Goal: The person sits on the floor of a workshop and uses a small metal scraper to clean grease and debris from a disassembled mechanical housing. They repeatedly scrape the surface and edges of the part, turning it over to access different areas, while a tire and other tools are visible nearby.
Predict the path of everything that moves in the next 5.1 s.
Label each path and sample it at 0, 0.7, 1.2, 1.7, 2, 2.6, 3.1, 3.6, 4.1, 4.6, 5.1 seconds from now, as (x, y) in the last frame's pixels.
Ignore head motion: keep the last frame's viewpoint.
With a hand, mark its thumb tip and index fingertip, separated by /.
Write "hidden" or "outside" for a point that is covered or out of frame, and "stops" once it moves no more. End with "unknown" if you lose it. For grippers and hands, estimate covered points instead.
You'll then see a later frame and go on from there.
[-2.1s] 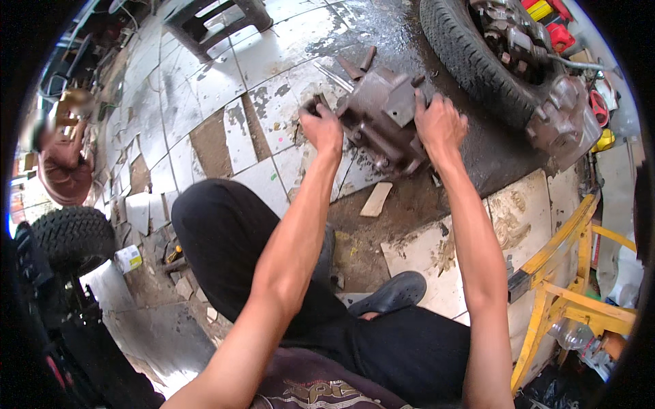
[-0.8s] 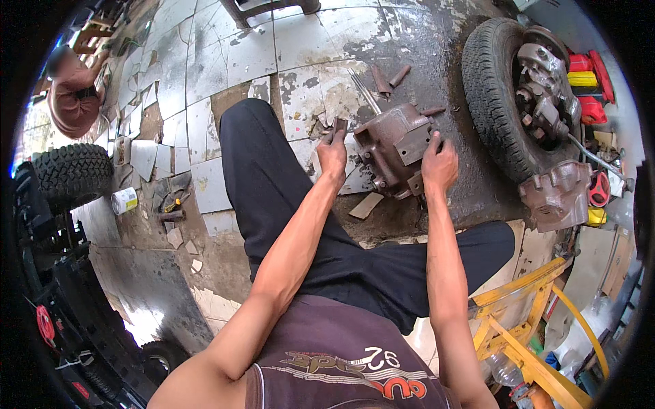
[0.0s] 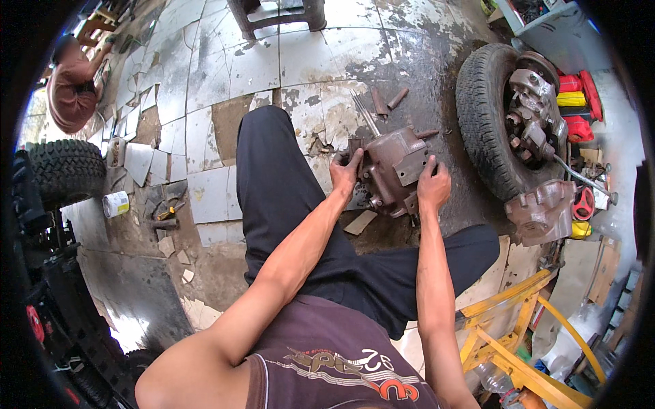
small metal scraper: (354, 147) (356, 147) (356, 145) (355, 145) (354, 146) (350, 143) (347, 146) (348, 143) (354, 134) (357, 135) (360, 135)

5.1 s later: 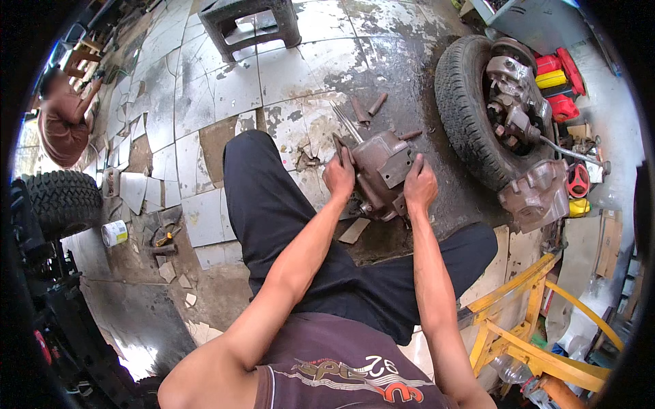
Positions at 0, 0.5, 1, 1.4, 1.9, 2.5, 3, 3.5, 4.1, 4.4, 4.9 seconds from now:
small metal scraper: (339, 144) (305, 150) (320, 141) (317, 141) (318, 142) (330, 154) (338, 146) stops
left hand: (339, 147)/(339, 157) (311, 150)/(312, 151) (333, 147)/(325, 145) (324, 137)/(331, 146) (325, 149)/(323, 147) (335, 155)/(331, 160) (344, 148)/(345, 151) (341, 146)/(342, 154) stops

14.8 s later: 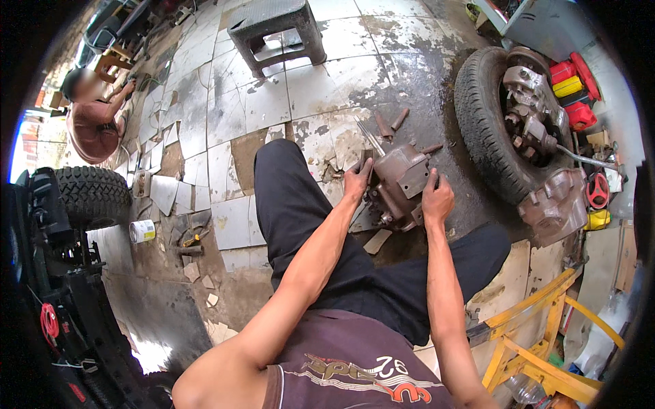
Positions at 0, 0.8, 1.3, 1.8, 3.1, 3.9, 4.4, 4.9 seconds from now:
small metal scraper: (367, 157) (359, 166) (355, 161) (357, 161) (358, 166) (355, 161) stops

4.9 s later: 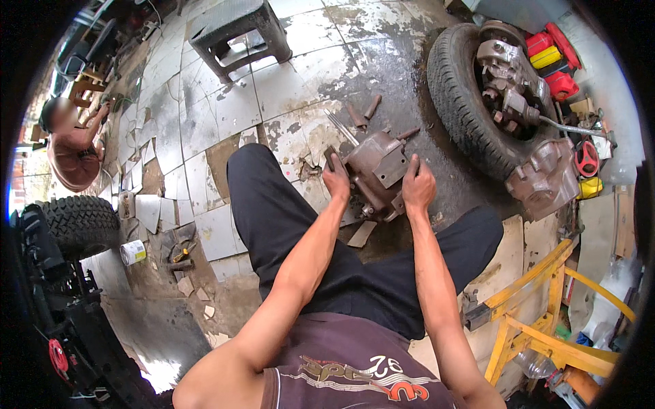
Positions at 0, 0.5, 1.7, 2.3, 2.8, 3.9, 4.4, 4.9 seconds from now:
small metal scraper: (331, 154) (339, 160) (336, 156) (333, 158) (332, 161) (345, 157) (345, 158) (343, 163)
left hand: (338, 156)/(340, 161) (341, 158)/(344, 164) (342, 155)/(347, 165) (345, 159)/(346, 164) (340, 161)/(344, 164) (350, 162)/(350, 170) (350, 165)/(346, 173) (349, 168)/(347, 173)

